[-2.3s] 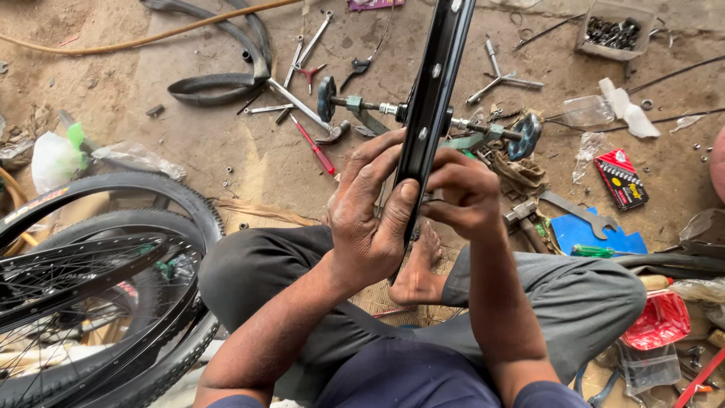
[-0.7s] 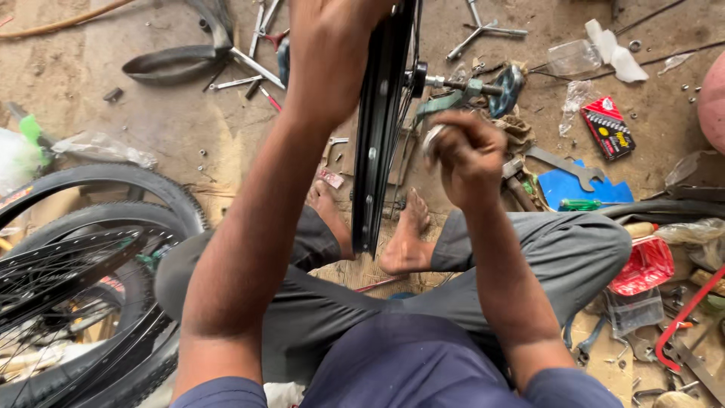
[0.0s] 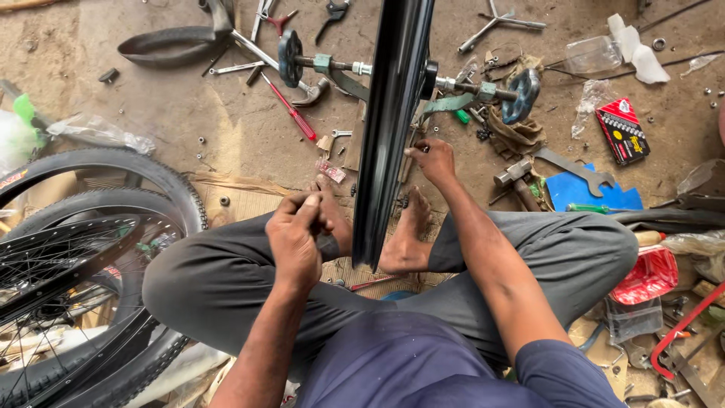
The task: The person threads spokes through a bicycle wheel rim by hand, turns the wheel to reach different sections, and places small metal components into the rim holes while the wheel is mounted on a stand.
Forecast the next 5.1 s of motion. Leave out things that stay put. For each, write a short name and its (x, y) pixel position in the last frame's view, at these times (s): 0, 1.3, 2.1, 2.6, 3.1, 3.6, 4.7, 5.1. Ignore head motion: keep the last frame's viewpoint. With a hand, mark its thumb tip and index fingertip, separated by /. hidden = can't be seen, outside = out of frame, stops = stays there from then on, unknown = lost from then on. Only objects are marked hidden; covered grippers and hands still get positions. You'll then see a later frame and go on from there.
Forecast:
black spoked bicycle wheel without tire: (394, 108) (394, 108) (397, 110) (391, 106) (394, 106) (392, 109) (365, 125) (357, 124)
small round silver spoke wrench: (421, 148) hidden hidden hidden hidden hidden (394, 183) (384, 189)
left hand: (314, 197)/(320, 196) (343, 258)/(347, 234) (359, 259)/(364, 246) (349, 256)/(335, 228) (366, 243)/(362, 232) (361, 257)/(363, 241) (358, 186)/(344, 166) (369, 175)/(338, 164)
right hand: (408, 151)/(418, 146) (406, 138)/(416, 136) (406, 143)/(422, 137) (405, 145)/(420, 137) (407, 145)/(421, 136) (403, 144)/(423, 135) (395, 186)/(395, 174) (388, 186)/(382, 180)

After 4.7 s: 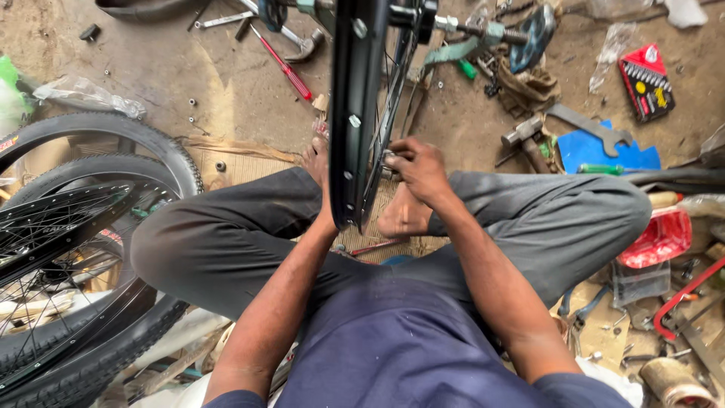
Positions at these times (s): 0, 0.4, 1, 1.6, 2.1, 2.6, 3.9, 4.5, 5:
black spoked bicycle wheel without tire: (365, 91) (356, 90) (357, 92) (351, 90) (353, 78) (377, 102) (342, 109) (335, 104) (339, 95)
small round silver spoke wrench: (390, 158) (379, 163) (385, 169) (381, 162) (386, 157) (398, 162) (405, 157) (384, 181) hidden
left hand: (352, 160)/(338, 139) (363, 149)/(330, 137) (370, 174)/(344, 141) (373, 176)/(367, 156) (371, 160)/(378, 164) (395, 190)/(387, 177) (380, 186)/(383, 179) (377, 184)/(378, 170) (390, 187)/(367, 185)
right hand: (390, 160)/(391, 147) (383, 161)/(377, 154) (387, 166)/(381, 163) (384, 158)/(379, 158) (388, 158)/(385, 159) (401, 146)/(397, 147) (406, 158)/(410, 145) (387, 178)/(377, 175) (404, 164)/(398, 154)

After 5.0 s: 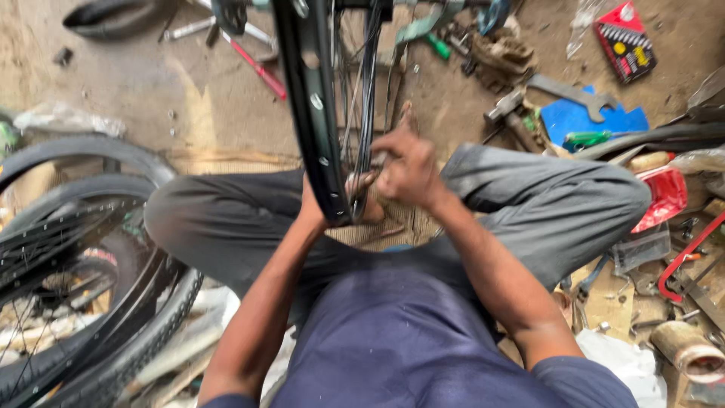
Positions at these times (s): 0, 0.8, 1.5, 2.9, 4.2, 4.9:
black spoked bicycle wheel without tire: (323, 96) (353, 77) (331, 23) (320, 37) (327, 30) (321, 31)
left hand: (371, 177)/(350, 178) (323, 175)/(311, 139) (322, 180)/(289, 105) (302, 163)/(287, 100) (317, 173)/(297, 110) (312, 162)/(286, 106)
right hand: (383, 154)/(376, 144) (384, 148)/(323, 105) (309, 46)/(353, 30) (341, 121)/(324, 117) (381, 123)/(358, 104) (345, 146)/(347, 115)

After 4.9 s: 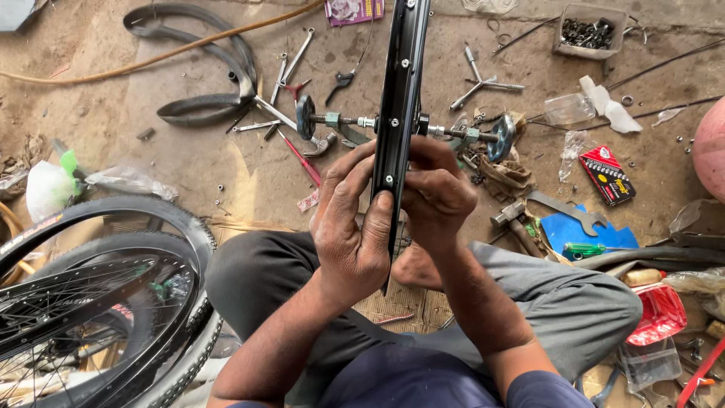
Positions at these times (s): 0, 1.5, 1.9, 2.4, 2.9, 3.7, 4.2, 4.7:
black spoked bicycle wheel without tire: (399, 116) (436, 98) (436, 93) (421, 102) (424, 103) (426, 102) (408, 114) (404, 126)
small round silver spoke wrench: hidden hidden hidden hidden (435, 129) (432, 106) (430, 92) (455, 167)
left hand: (383, 191)/(376, 152) (399, 195)/(390, 154) (400, 198)/(391, 157) (394, 197)/(383, 158) (402, 206)/(390, 171) (401, 213)/(391, 178) (395, 189)/(381, 156) (413, 41)/(413, 32)
right hand: (400, 188)/(402, 169) (428, 194)/(412, 171) (406, 178)/(397, 167) (424, 192)/(415, 174) (429, 135)/(425, 116) (447, 131)/(435, 113) (437, 124)/(443, 111) (466, 161)/(464, 155)

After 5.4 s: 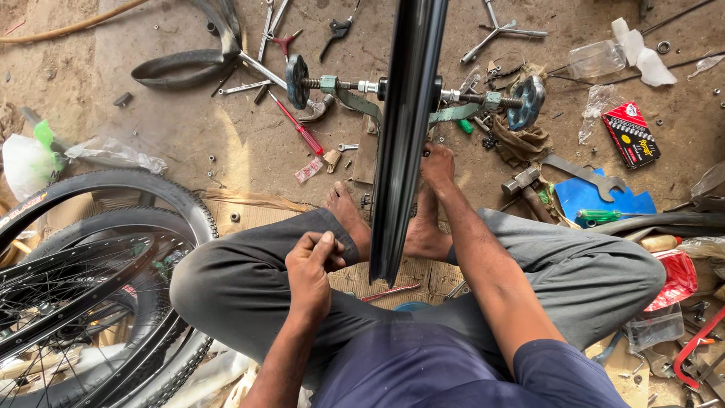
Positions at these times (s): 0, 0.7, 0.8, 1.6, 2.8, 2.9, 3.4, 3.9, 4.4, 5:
left hand: (328, 236)/(335, 246) (360, 263)/(360, 252) (362, 263)/(361, 250) (375, 267)/(375, 249) (375, 267)/(374, 251) (374, 267)/(374, 251) (374, 269)/(373, 252) (375, 269)/(373, 252) (376, 275)/(381, 262) (379, 277)/(375, 267)

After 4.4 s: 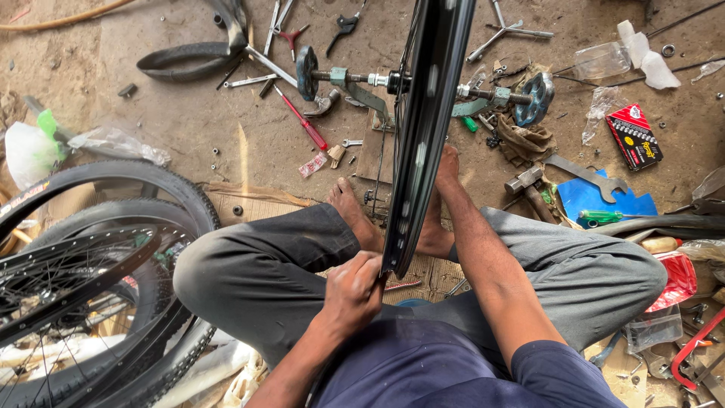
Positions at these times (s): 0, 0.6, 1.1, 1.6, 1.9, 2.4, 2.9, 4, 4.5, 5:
black spoked bicycle wheel without tire: (426, 119) (418, 115) (414, 113) (385, 131) (369, 141) (369, 146) (375, 146) stops
small round silver spoke wrench: hidden hidden hidden (412, 196) (388, 214) (387, 214) (391, 218) (395, 217) (398, 208) (397, 215)
left hand: (383, 270)/(388, 257) (388, 271)/(385, 261) (384, 266)/(383, 252) (369, 219)/(369, 214) (376, 215)/(372, 212) (382, 224)/(382, 211) (383, 222)/(377, 215) (386, 220)/(381, 216) stops
right hand: (432, 142)/(428, 155) (426, 142)/(427, 150) (426, 148)/(428, 142) (416, 194)/(417, 184) (392, 212)/(389, 205) (389, 216)/(391, 210) (393, 218)/(388, 210) (397, 219)/(392, 212) (396, 216)/(393, 196) (395, 215)/(390, 208)

